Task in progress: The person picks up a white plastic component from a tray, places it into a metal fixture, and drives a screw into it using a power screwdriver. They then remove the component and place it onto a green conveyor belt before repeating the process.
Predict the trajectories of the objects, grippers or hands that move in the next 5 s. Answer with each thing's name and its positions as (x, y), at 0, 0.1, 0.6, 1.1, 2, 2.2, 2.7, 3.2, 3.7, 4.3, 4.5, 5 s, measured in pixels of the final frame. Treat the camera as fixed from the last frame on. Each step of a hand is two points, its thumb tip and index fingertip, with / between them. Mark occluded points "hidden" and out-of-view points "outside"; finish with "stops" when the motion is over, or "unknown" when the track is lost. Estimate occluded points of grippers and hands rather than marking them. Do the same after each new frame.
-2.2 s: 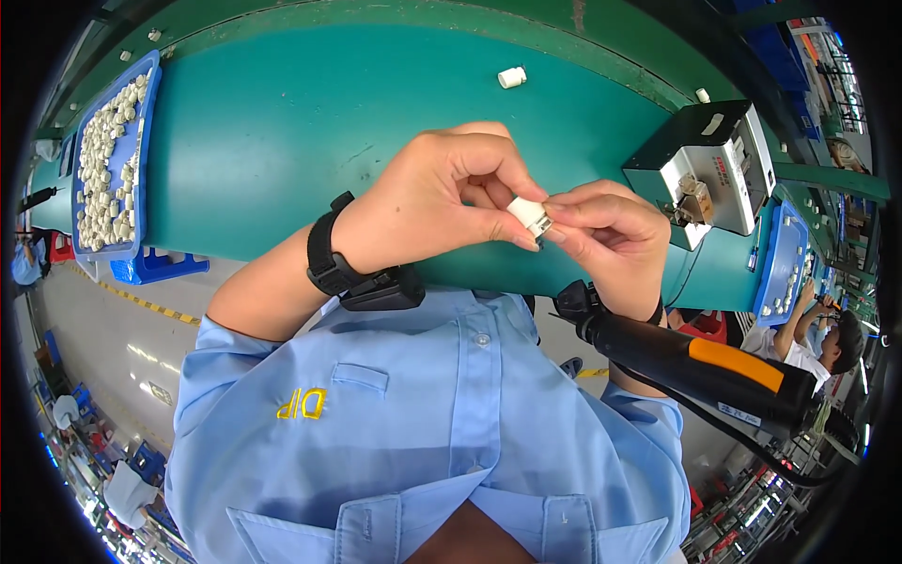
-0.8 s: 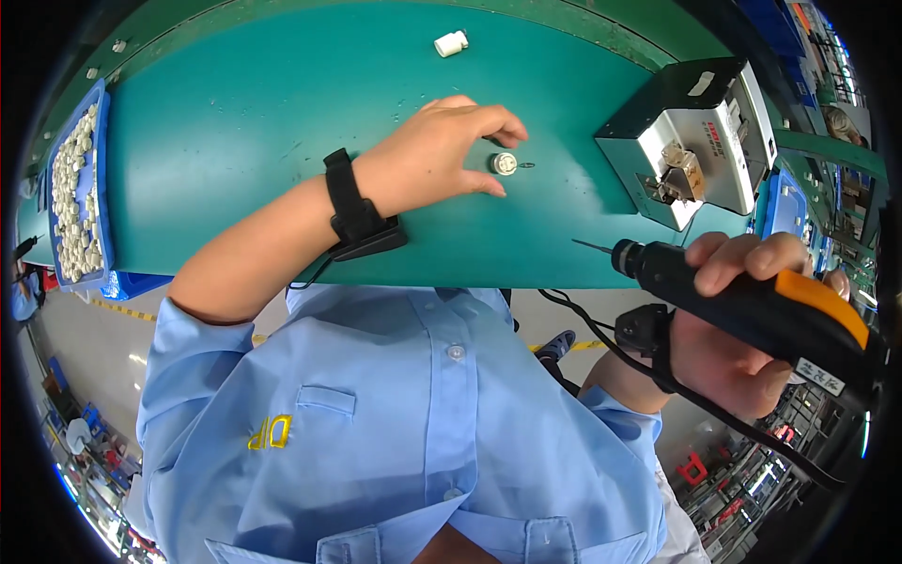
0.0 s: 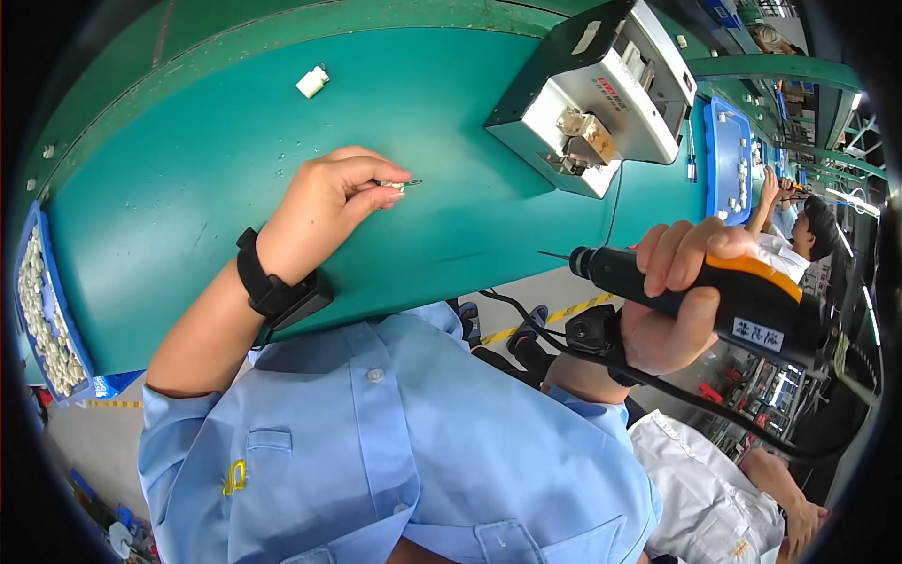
white plastic lamp socket: (393, 188) (392, 187) (388, 187) (388, 186) (401, 187) (405, 187) (407, 190) (415, 190) (418, 180) (403, 183) (405, 182) (404, 191)
black and orange power screwdriver: (698, 292) (702, 287) (730, 240) (721, 126) (493, 170) (459, 163) (371, 159) (354, 208) (361, 231) (572, 243) (604, 245) (614, 259)
left hand: (395, 196)/(403, 179) (393, 195)/(402, 179) (382, 192)/(392, 176) (385, 191)/(392, 175) (390, 193)/(410, 174) (391, 195)/(413, 174) (388, 200)/(413, 178) (396, 202)/(422, 179) (402, 194)/(426, 172) (397, 197)/(417, 172) (406, 199)/(413, 172) (406, 208)/(415, 180)
right hand: (728, 358)/(746, 213) (720, 303)/(734, 199) (799, 288)/(790, 201) (786, 107)/(739, 77) (752, 171)/(568, 48) (696, 124)/(489, 39) (572, 82)/(409, 37) (499, 253)/(360, 124) (457, 267)/(432, 107) (735, 345)/(666, 154) (743, 331)/(694, 171) (722, 335)/(690, 194)

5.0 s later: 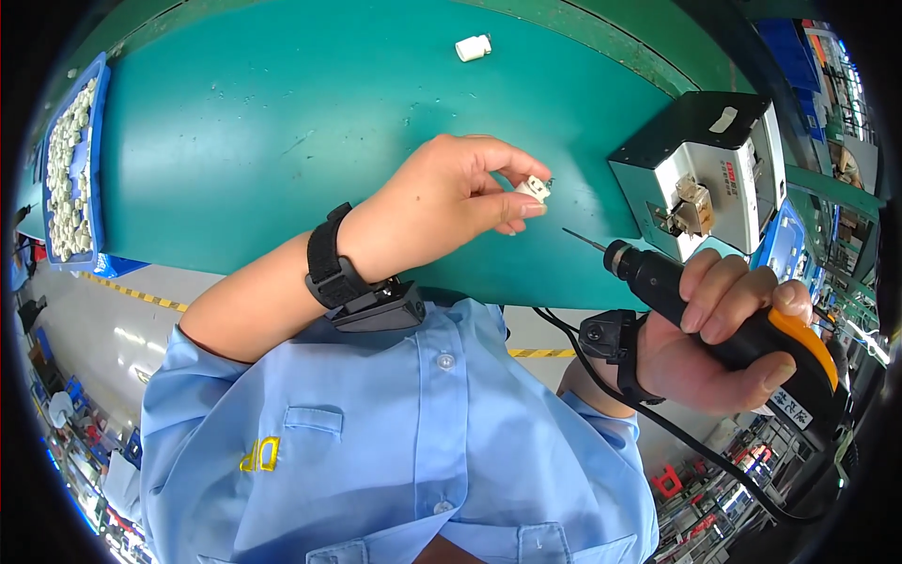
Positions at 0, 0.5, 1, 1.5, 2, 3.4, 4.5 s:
white plastic lamp socket: (533, 190) (529, 190) (498, 174) (504, 180) (507, 182) (509, 186) (473, 137)
black and orange power screwdriver: (726, 321) (730, 316) (733, 322) (720, 302) (688, 287) (689, 301) (690, 369)
left hand: (531, 207)/(545, 183) (537, 212)/(534, 189) (496, 190)/(501, 157) (497, 194)/(511, 175) (499, 193)/(514, 178) (499, 198)/(519, 182) (471, 149)/(464, 115)
right hand: (777, 401)/(792, 292) (780, 409)/(800, 266) (775, 448)/(836, 258) (757, 478)/(840, 242) (706, 475)/(760, 225) (696, 504)/(755, 278) (502, 139)/(501, 117)

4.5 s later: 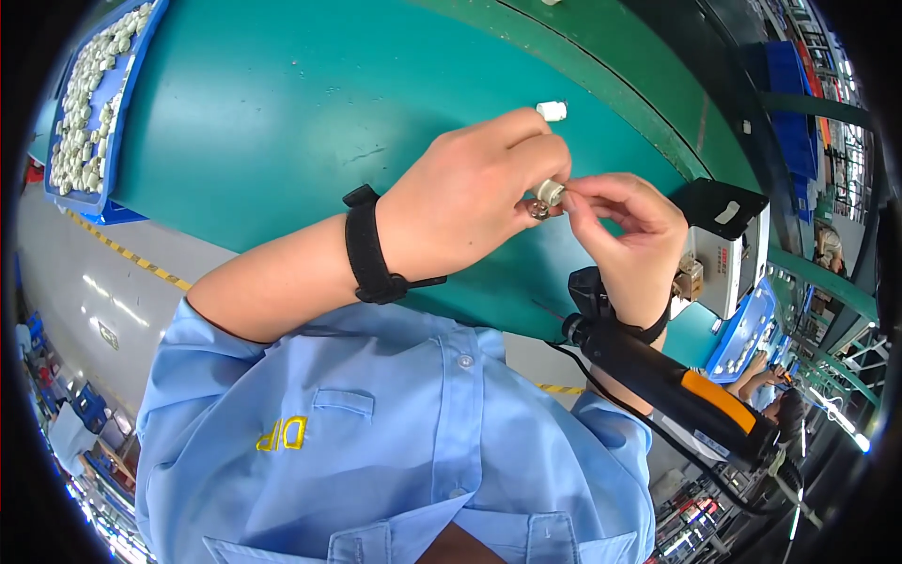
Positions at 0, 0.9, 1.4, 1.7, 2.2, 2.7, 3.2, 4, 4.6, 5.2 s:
white plastic lamp socket: (548, 195) (474, 130) (353, 90) (372, 108) (401, 125) (538, 166) (517, 163) (594, 187) (648, 268) (591, 201)
white plastic lamp socket: hidden (622, 42) (622, 42) (622, 42) (622, 42) (622, 42) (622, 42) (622, 42) (672, 100) (488, 81)
left hand: (541, 203)/(551, 177) (482, 146)/(478, 118) (354, 94)/(362, 67) (363, 108)/(384, 78) (400, 140)/(417, 103) (536, 186)/(548, 143) (504, 176)/(529, 123) (567, 187)/(600, 111) (671, 111)/(678, 95) (485, 105)/(495, 76)
right hand: (569, 202)/(575, 185) (539, 125)/(542, 117) (496, 165)/(501, 155) (496, 162)/(500, 152) (692, 194)/(703, 182) (724, 245)/(737, 221) (541, 181)/(535, 145) (604, 203)/(605, 185) (656, 275)/(662, 261) (605, 218)/(613, 192)

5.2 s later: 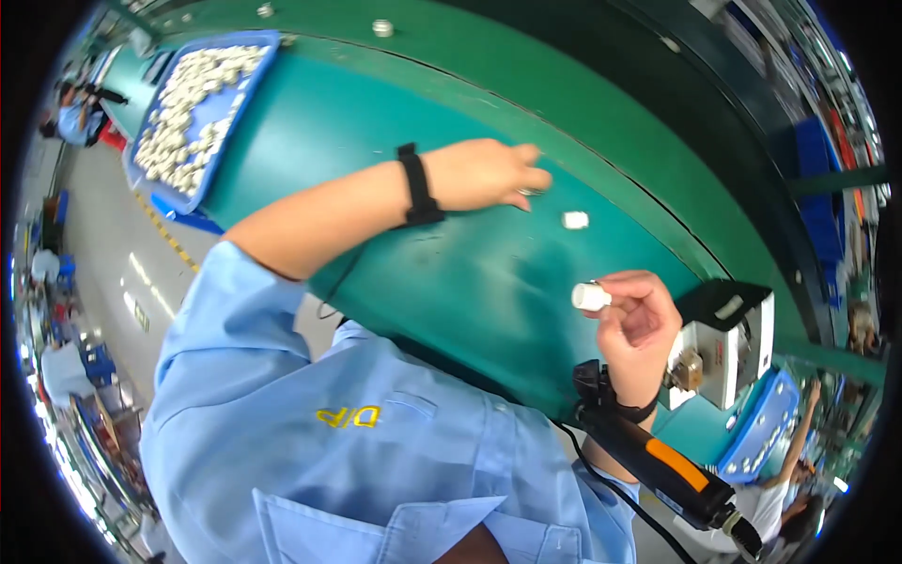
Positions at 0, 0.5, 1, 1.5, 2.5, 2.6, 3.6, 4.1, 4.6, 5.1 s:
white plastic lamp socket: (591, 296) (540, 246) (500, 257) (473, 234) (463, 241) (465, 243) (456, 261) (456, 270) stops
small socket cap with metal bracket: hidden hidden (517, 258) (497, 234) (516, 289) (516, 290) hidden hidden hidden hidden
left hand: (522, 210)/(533, 186) (524, 275)/(548, 230) (492, 268)/(496, 245) (480, 253)/(476, 224) (461, 261)/(482, 228) (461, 263)/(482, 229) unknown
right hand: (602, 311)/(608, 289) (550, 257)/(561, 238) (521, 267)/(518, 246) (494, 253)/(503, 224) (483, 266)/(474, 240) (482, 268)/(471, 243) (497, 303)/(464, 270) (493, 304)/(466, 284) (487, 303)/(476, 290) (502, 307)/(465, 283)

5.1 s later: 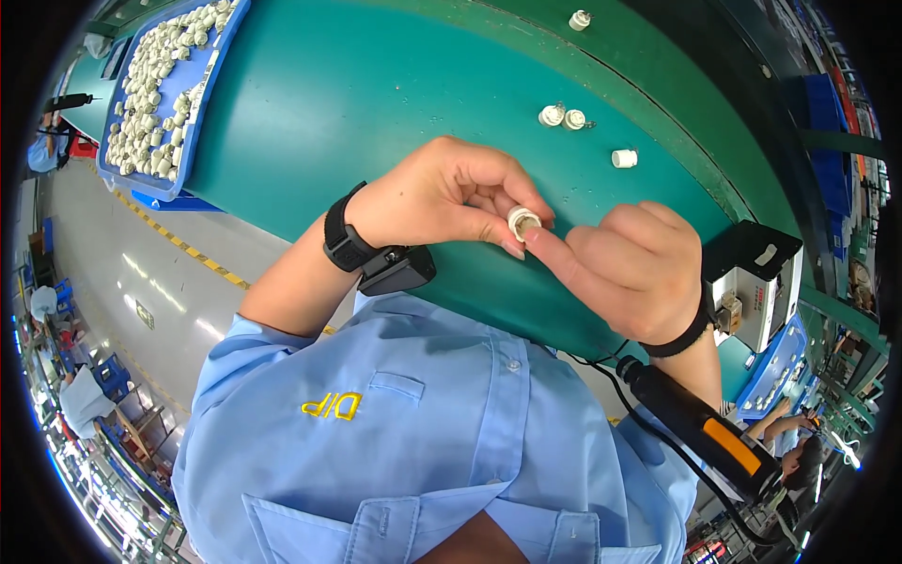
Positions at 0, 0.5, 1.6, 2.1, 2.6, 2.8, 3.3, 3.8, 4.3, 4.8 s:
white plastic lamp socket: (523, 223) (521, 185) hidden hidden hidden (231, 214) (119, 224) (110, 410) hidden (46, 204)
white plastic lamp socket: (579, 20) (579, 20) (536, 80) (519, 77) stops
white plastic lamp socket: hidden outside hidden (418, 63) (422, 56) stops
left hand: (515, 248)/(534, 218) (537, 168)/(557, 180) outside (410, 66)/(401, 55) (252, 183)/(277, 180) (210, 182)/(233, 179) (111, 214)/(113, 213) (106, 408)/(106, 403) unknown
right hand: (574, 262)/(541, 240) (552, 212)/(537, 182) (552, 93)/(550, 72) (653, 54)/(643, 35) (795, 354)/(770, 302) (764, 451)/(782, 379) (120, 93)/outside (52, 324)/(50, 319) (62, 209)/(62, 205) (54, 162)/(56, 157)

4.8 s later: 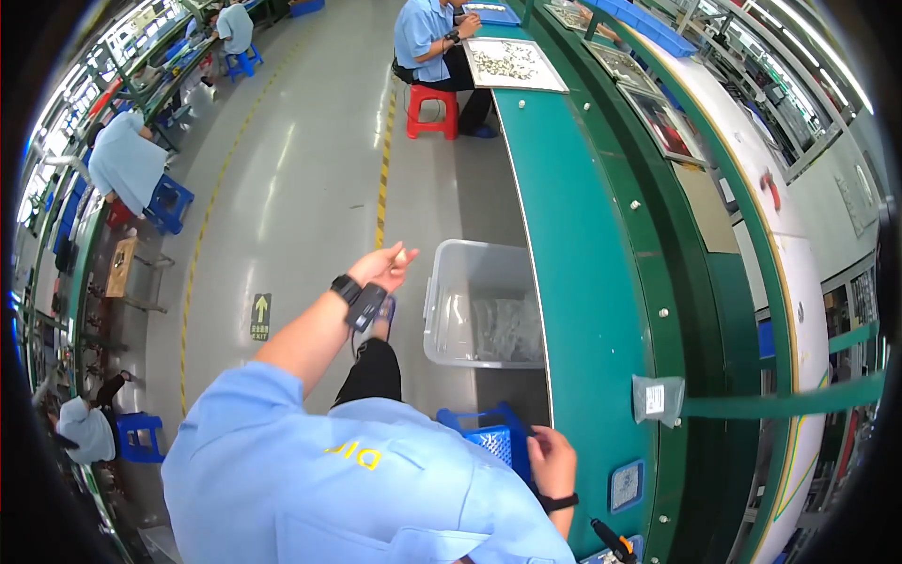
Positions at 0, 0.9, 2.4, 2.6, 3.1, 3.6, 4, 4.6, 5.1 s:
white plastic lamp socket: outside outside outside outside outside (639, 560) outside outside outside
left hand: (400, 242)/(408, 248) (499, 56)/(499, 69) unknown
right hand: (532, 442)/(536, 431) (468, 301)/(477, 304) outside outside unknown

